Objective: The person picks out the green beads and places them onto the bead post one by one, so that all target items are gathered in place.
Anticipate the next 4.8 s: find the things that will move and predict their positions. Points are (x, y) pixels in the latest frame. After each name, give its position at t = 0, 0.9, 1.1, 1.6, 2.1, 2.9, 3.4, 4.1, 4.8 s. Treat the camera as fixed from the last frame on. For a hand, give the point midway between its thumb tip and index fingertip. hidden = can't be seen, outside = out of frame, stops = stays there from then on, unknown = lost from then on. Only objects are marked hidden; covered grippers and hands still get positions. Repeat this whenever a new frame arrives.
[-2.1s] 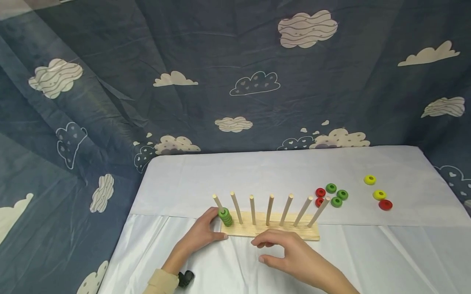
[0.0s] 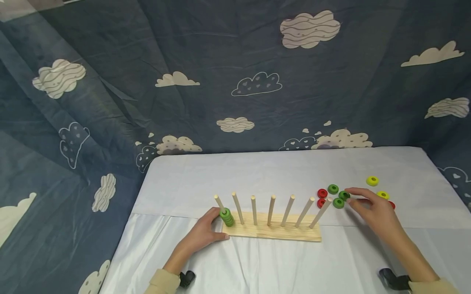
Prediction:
green wooden bead: (344, 195) (343, 197) (344, 197) (348, 196) (350, 192) (343, 182) (329, 172) (305, 169) (271, 173)
right hand: (352, 195) (347, 197) (348, 197) (353, 197) (353, 191) (347, 181) (333, 174) (311, 173) (278, 178)

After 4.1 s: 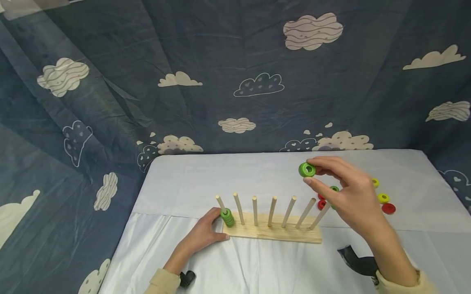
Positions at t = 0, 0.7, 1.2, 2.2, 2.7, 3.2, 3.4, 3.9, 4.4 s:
green wooden bead: (307, 170) (275, 173) (251, 178) (225, 186) (218, 191) (218, 196) (218, 198) (224, 211) (224, 211)
right hand: (313, 174) (280, 179) (258, 182) (231, 190) (225, 193) (225, 199) (225, 200) (225, 196) (224, 208)

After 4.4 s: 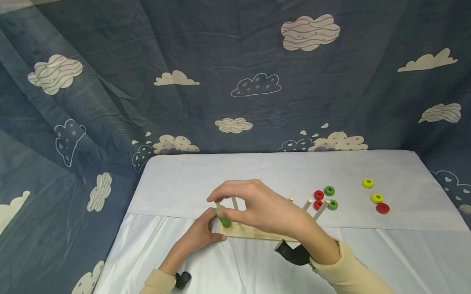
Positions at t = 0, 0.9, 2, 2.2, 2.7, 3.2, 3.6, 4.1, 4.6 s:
right hand: (221, 209) (247, 246) (310, 250) (324, 246) (340, 227) (342, 213) (340, 206) (338, 204) (335, 207)

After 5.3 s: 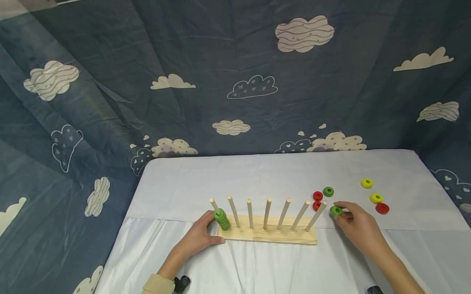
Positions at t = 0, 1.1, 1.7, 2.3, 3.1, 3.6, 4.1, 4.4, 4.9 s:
green wooden bead: (336, 212) (328, 235) (309, 245) (294, 245) (267, 238) (252, 231) (240, 221) (233, 214) (225, 206)
right hand: (340, 211) (332, 235) (312, 246) (298, 247) (271, 239) (258, 233) (247, 222) (240, 217) (232, 208)

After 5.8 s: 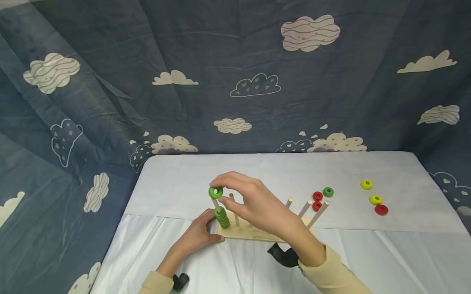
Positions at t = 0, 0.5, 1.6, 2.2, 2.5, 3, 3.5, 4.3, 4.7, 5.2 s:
green wooden bead: (216, 192) (213, 195) (218, 210) stops
right hand: (223, 195) (220, 197) (220, 199) (219, 223) (222, 236) (231, 245) (246, 252) (276, 252) (299, 247) (325, 232)

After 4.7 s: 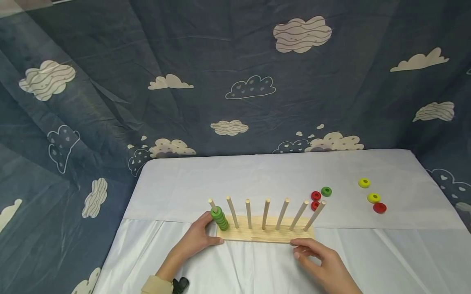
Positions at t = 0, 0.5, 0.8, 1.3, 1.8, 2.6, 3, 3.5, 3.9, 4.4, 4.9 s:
green wooden bead: (326, 191) (326, 191) (326, 191) (326, 191) (326, 191) (326, 191) (328, 193) (332, 197) (334, 194) (334, 187) (328, 182)
right hand: (297, 247) (323, 231) (332, 222) (340, 210) (338, 199) (329, 190) (332, 192) (336, 196) (338, 193) (339, 186) (333, 183)

